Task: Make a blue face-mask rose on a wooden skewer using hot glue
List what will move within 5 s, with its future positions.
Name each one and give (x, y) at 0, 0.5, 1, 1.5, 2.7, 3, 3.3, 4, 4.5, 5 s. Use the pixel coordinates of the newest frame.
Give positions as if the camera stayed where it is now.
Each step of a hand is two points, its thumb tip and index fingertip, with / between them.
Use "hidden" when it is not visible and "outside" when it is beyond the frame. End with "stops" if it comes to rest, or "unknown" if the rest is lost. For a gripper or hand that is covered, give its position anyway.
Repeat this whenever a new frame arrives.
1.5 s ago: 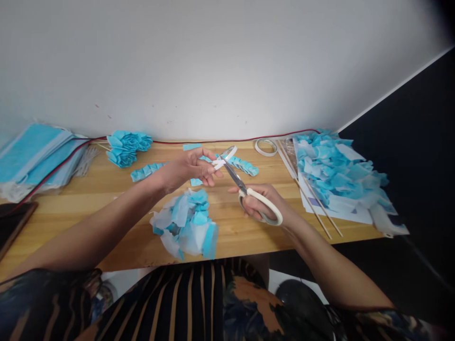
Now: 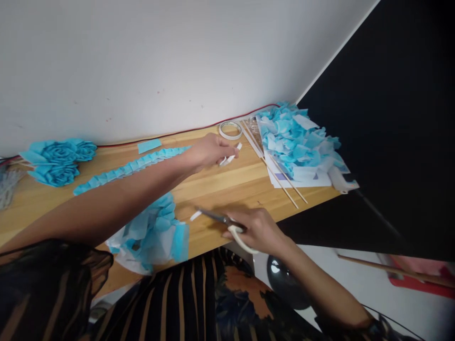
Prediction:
white-handled scissors: (230, 225) (252, 199) (263, 179) (249, 171) (241, 170) stops
thin white tape roll: (230, 157) (239, 190) stops
small white tape piece: (196, 216) (229, 173) (202, 177) (164, 176) (171, 152) (165, 153) (159, 156) stops
left hand: (238, 156)/(235, 162) (228, 166)/(221, 177) (197, 180)/(191, 183) (158, 179)/(159, 185) (156, 176)/(160, 181) (159, 176)/(160, 182) (156, 176)/(162, 180) (157, 175)/(163, 181) (159, 177)/(164, 180) (160, 178)/(169, 178)
right hand: (228, 230)/(228, 218) (238, 205)/(239, 193) (247, 187)/(243, 172) (244, 175)/(241, 169) (173, 157)/(173, 153) (169, 163)/(167, 155) (165, 167)/(161, 157) (165, 169)/(161, 158) (167, 166)/(164, 154) (166, 168)/(160, 156)

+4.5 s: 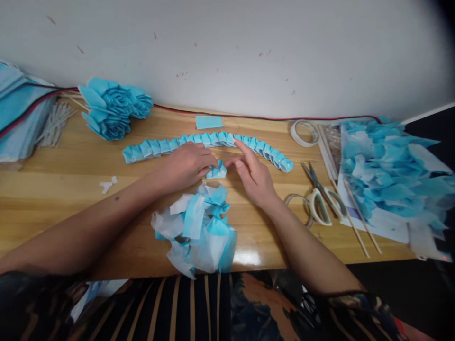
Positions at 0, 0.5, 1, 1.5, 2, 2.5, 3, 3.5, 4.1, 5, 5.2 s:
small white tape piece: (231, 139) (228, 142) (238, 144) (225, 173) (221, 174) (221, 170) (221, 167) (220, 172) (221, 170) hidden hidden
right hand: (235, 160)/(229, 141) (232, 161)/(224, 142) (239, 155)/(237, 148) (226, 167)/(230, 173) (223, 169)/(225, 174) (222, 170)/(222, 173) (221, 170)/(227, 152) (228, 169)/(221, 171) (231, 170)/(221, 170) (223, 159)/(220, 163) (223, 161)/(221, 164)

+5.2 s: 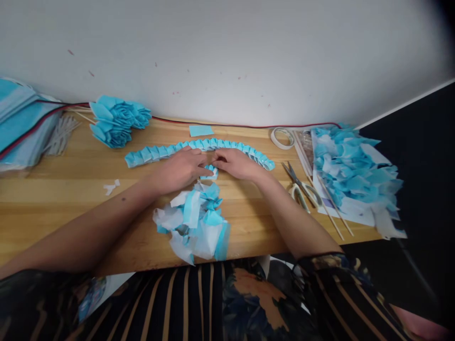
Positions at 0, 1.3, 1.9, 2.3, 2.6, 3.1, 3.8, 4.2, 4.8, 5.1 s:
small folded blue mask petal: (210, 172) (215, 156) (215, 153) (214, 156) (215, 160) (214, 157) (213, 152) (216, 157) (215, 161) (217, 157)
left hand: (207, 171)/(209, 173) (211, 163)/(200, 168) (212, 162)/(199, 168) (212, 163)/(200, 168) (213, 167)/(200, 171) (211, 162)/(199, 167) (210, 159)/(199, 165) (213, 164)/(201, 171) (211, 151)/(208, 161) (214, 163)/(207, 170)
right hand: (216, 163)/(214, 165) (224, 153)/(225, 146) (222, 156)/(220, 164) (225, 155)/(219, 164) (220, 160)/(221, 169) (223, 157)/(220, 166) (221, 160)/(214, 158) (216, 165)/(212, 146) (218, 169)/(210, 150) (216, 165)/(213, 147)

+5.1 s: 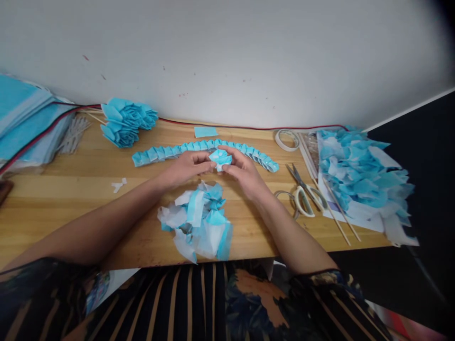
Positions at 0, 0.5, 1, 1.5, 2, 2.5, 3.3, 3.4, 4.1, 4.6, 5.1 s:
small folded blue mask petal: (220, 158) (218, 159) (218, 160) (219, 160) (218, 160) (220, 161) (221, 165) (220, 164) (178, 136) stops
left hand: (218, 164)/(211, 170) (217, 162)/(206, 170) (217, 158)/(206, 169) (214, 149)/(209, 166) (215, 160)/(206, 165) (217, 157)/(207, 166) (216, 160)/(209, 166) (214, 159)/(208, 166) (211, 165)/(211, 172) stops
right hand: (220, 166)/(217, 148) (228, 160)/(225, 148) (225, 163)/(225, 160) (225, 164)/(228, 157) (224, 163)/(224, 150) (225, 159)/(224, 150) (227, 159)/(225, 150) (226, 160)/(225, 151) (194, 123)/(186, 118) (211, 128)/(203, 127) (187, 131)/(182, 134)

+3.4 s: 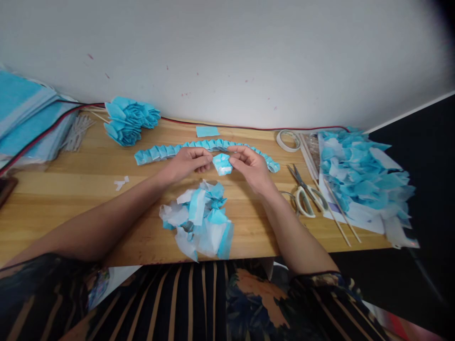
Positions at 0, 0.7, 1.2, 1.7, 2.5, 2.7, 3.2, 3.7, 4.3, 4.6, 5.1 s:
small folded blue mask petal: (223, 164) (181, 135) (181, 135) (181, 136) (236, 144) (230, 154) (212, 161) (213, 156) (216, 164) (213, 163) (211, 165)
left hand: (217, 159)/(211, 166) (213, 164)/(213, 172) (212, 165)/(214, 173) (211, 167)/(216, 172) (215, 158)/(213, 168) (216, 153)/(212, 164) (214, 157)/(209, 159) (211, 153)/(208, 156) (218, 160)/(213, 164) (213, 146)/(208, 163) (218, 163)/(214, 164)
right hand: (228, 160)/(227, 151) (197, 123)/(188, 118) (213, 129)/(206, 127) (190, 131)/(184, 134) (242, 148)/(243, 138) (238, 156)/(234, 148) (221, 157)/(212, 142) (222, 161)/(218, 148) (221, 160)/(218, 150) (221, 161)/(217, 150) (220, 160)/(214, 148)

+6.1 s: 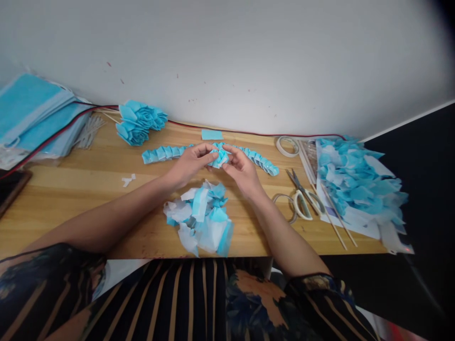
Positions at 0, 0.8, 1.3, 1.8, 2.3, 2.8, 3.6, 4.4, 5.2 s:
small folded blue mask petal: (219, 156) (211, 162) (213, 165) (212, 165) (211, 165) (212, 160) (219, 164) stops
left hand: (221, 154)/(219, 156) (216, 153)/(209, 159) (219, 156)/(213, 161) (220, 156)/(214, 162) (217, 155)/(214, 161) (215, 150)/(210, 157) (224, 158)/(218, 162) (222, 160)/(217, 163) (220, 164)/(217, 165)
right hand: (219, 162)/(220, 147) (223, 165)/(221, 150) (220, 164)/(220, 162) (220, 164)/(219, 161) (222, 163)/(220, 166) (226, 163)/(224, 169) (225, 162)/(225, 152) (226, 163)/(224, 168) (225, 165)/(222, 169)

